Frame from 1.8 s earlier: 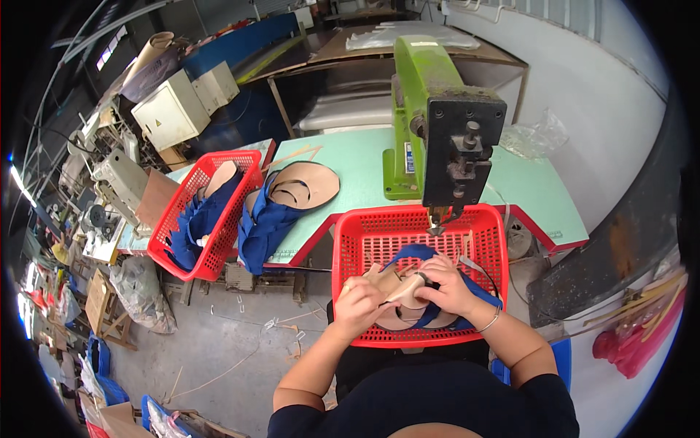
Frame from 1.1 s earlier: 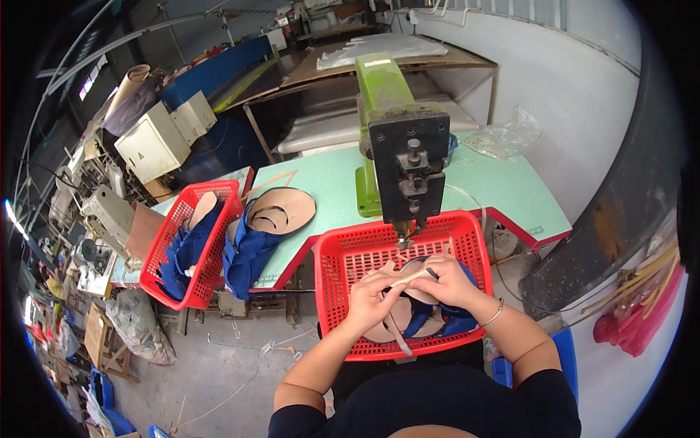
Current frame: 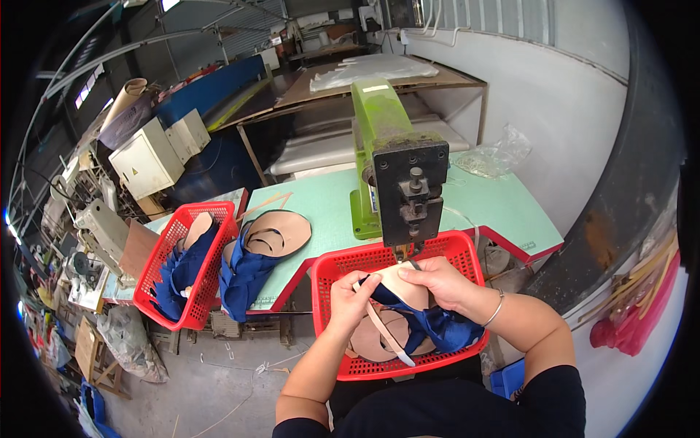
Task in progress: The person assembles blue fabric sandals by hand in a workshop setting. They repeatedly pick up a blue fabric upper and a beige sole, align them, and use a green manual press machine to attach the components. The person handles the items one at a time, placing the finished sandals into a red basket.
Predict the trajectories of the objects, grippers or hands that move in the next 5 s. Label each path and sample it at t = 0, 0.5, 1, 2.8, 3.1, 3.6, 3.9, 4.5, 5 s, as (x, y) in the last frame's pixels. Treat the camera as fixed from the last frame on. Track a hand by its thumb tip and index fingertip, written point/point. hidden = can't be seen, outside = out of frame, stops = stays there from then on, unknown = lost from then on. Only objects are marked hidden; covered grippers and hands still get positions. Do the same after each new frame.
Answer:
blue and beige sandal upper: (413, 298) (376, 305) (373, 324) (266, 238) stops
blue and beige sandal upper: (410, 336) (410, 336) (410, 336) (411, 324) (417, 332) (425, 323) (428, 320) (446, 293) (440, 286)
left hand: (378, 277)/(378, 281) (357, 344)/(362, 334) (347, 331)/(346, 308) (393, 338)/(385, 318) (398, 339)/(392, 325) (390, 308)/(393, 299) (399, 313)/(399, 302) (416, 285)/(408, 284) (401, 274)/(392, 281)
right hand: (402, 271)/(394, 275) (396, 315)/(384, 317) (373, 312)/(367, 320) (410, 334)/(406, 327) (411, 333)/(408, 324) (418, 299)/(415, 295) (427, 295)/(421, 297) (450, 251)/(446, 251) (441, 242)/(438, 245)

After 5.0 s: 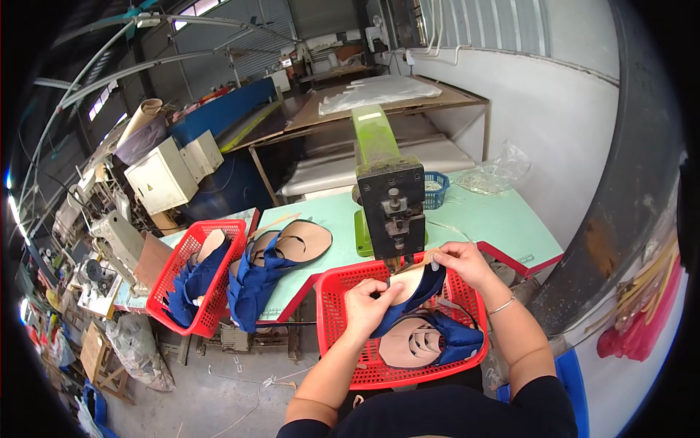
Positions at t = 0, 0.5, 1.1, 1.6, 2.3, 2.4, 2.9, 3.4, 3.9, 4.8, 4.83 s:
blue and beige sandal upper: (413, 290) (391, 296) (418, 289) (393, 296) (368, 284) (368, 282) (369, 289) (382, 302) (391, 308) (404, 309) (409, 309)
left hand: (397, 286)/(388, 294) (376, 296)/(367, 302) (399, 287)/(392, 294) (369, 292)/(361, 297) (365, 253)/(360, 258) (367, 251)/(362, 255) (359, 263)/(355, 268) (354, 292)/(354, 295) (362, 293)/(365, 291) (389, 290)/(391, 287) (392, 288)/(394, 288)
right hand: (435, 256)/(432, 259) (414, 270)/(414, 268) (428, 254)/(432, 257) (408, 270)/(405, 264) (408, 279)/(407, 279) (407, 281)/(404, 282) (404, 283)/(400, 285) (407, 287)/(405, 292) (405, 287)/(404, 288) stops

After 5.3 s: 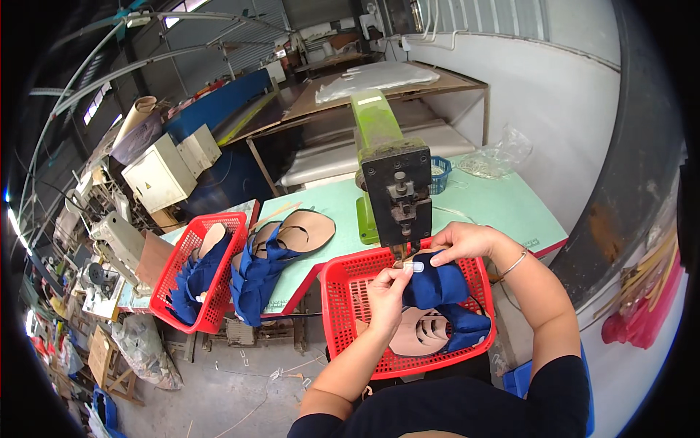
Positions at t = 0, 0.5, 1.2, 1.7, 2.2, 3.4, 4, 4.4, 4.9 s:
blue and beige sandal upper: (433, 279) (427, 278) (412, 288) (418, 286) (427, 280) (404, 288) (414, 290) (421, 288) (413, 290)
left hand: (408, 270)/(409, 274) (403, 270)/(404, 275) (394, 273)/(392, 278) (404, 274)/(401, 276) (408, 271)/(406, 275) (397, 270)/(393, 271) (393, 275)/(391, 274) (401, 271)/(398, 273) (386, 270)/(382, 274)
right hand: (434, 265)/(439, 263) (427, 263)/(432, 258) (418, 273)/(423, 269) (422, 267)/(429, 263) (433, 254)/(434, 254) (428, 274)/(427, 268) (419, 265)/(420, 261) (432, 270)/(430, 267) (420, 271)/(421, 268)

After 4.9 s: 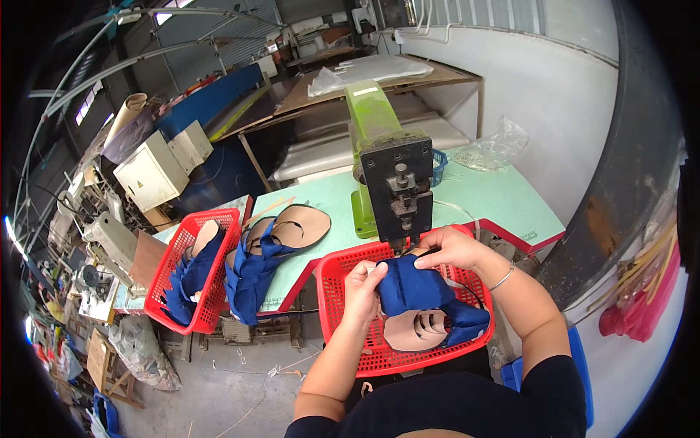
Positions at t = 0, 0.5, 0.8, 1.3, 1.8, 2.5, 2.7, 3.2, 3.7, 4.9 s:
blue and beige sandal upper: (411, 285) (406, 295) (406, 295) (412, 312) (413, 312) (426, 287) (427, 288) (435, 269) (434, 273) (382, 288)
left hand: (383, 265)/(379, 269) (388, 290)/(388, 287) (396, 281)/(400, 288) (402, 312)/(399, 313) (403, 296)/(402, 298) (406, 265)/(400, 275) (403, 265)/(400, 274) (398, 267)/(393, 267) (395, 273)/(387, 255) (366, 321)/(367, 317)
right hand: (418, 265)/(418, 262) (405, 287)/(413, 271) (410, 300)/(414, 291) (421, 316)/(413, 296) (427, 313)/(420, 296) (442, 278)/(438, 275) (441, 274)/(436, 274) (435, 250)/(434, 252) (432, 253)/(430, 251) (410, 305)/(407, 290)

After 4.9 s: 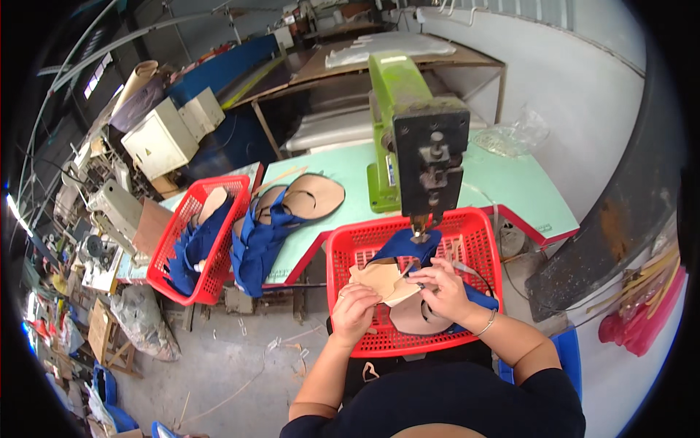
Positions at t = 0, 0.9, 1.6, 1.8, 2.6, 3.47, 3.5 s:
blue and beige sandal upper: (396, 266) (384, 290) (392, 304) (391, 313) (278, 205) (284, 204) (284, 204)
blue and beige sandal upper: (448, 313) (448, 313) (448, 313) (448, 313) (454, 303) (458, 297) (459, 297)
left hand: (375, 299)/(377, 295) (360, 314)/(340, 283) (359, 312)/(343, 283) (373, 300)/(372, 277) (296, 193)/(284, 175) (448, 281)/(466, 289) (448, 281)/(465, 289)
right hand: (422, 286)/(421, 270) (394, 310)/(387, 304) (399, 289)/(394, 285) (390, 299)/(384, 301) (465, 311)/(465, 310) (456, 303)/(459, 289) (457, 303)/(460, 288)

